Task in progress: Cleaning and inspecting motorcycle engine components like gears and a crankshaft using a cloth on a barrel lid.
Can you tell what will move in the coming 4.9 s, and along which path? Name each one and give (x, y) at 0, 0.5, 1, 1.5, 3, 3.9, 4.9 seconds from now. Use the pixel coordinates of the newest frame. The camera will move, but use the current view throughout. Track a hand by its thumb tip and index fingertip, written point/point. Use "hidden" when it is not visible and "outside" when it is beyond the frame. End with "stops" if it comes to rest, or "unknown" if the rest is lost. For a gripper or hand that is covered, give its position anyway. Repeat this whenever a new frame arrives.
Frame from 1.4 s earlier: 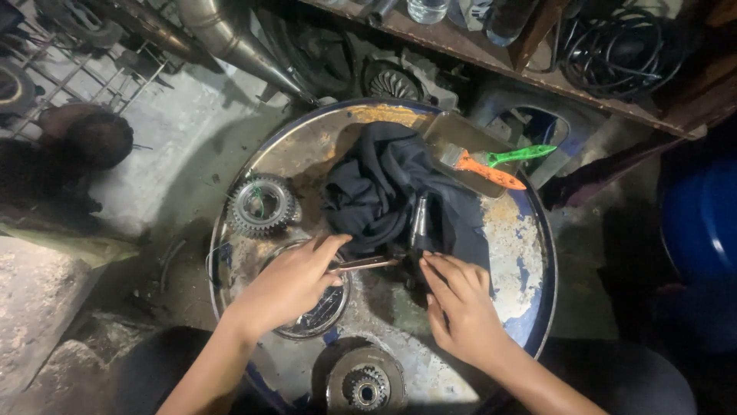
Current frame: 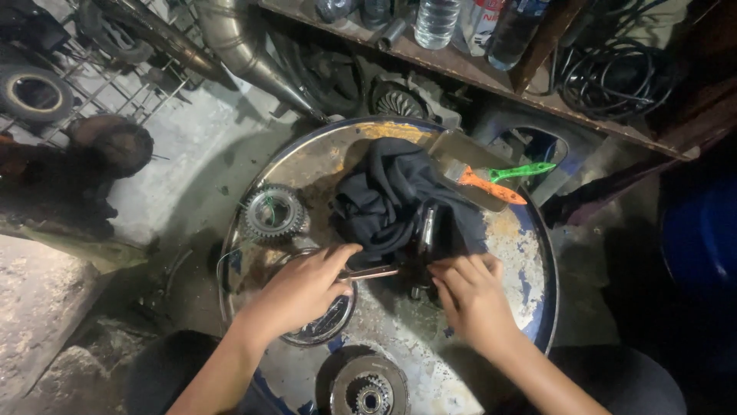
left hand: (346, 288)/(359, 247) (347, 286)/(358, 249) (348, 286)/(360, 247) (348, 285)/(358, 246) (344, 284)/(356, 244) (339, 284)/(351, 247) (336, 277)/(339, 261)

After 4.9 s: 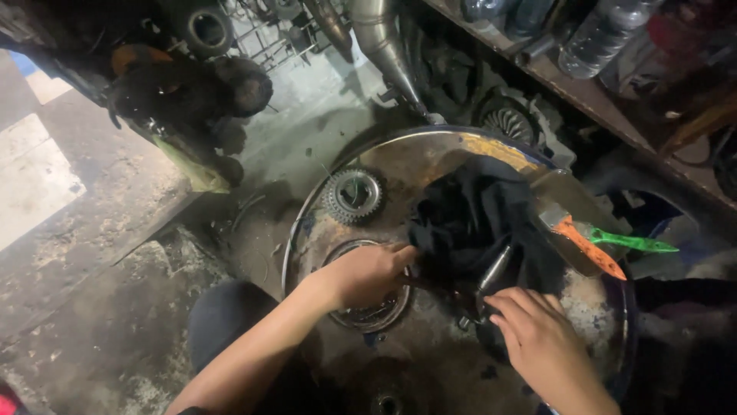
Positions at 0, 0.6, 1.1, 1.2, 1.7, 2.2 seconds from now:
left hand: (398, 280)/(406, 265) (396, 284)/(408, 268) (397, 283)/(404, 273) (397, 283)/(402, 274) (398, 282)/(399, 274) (369, 286)/(406, 254)

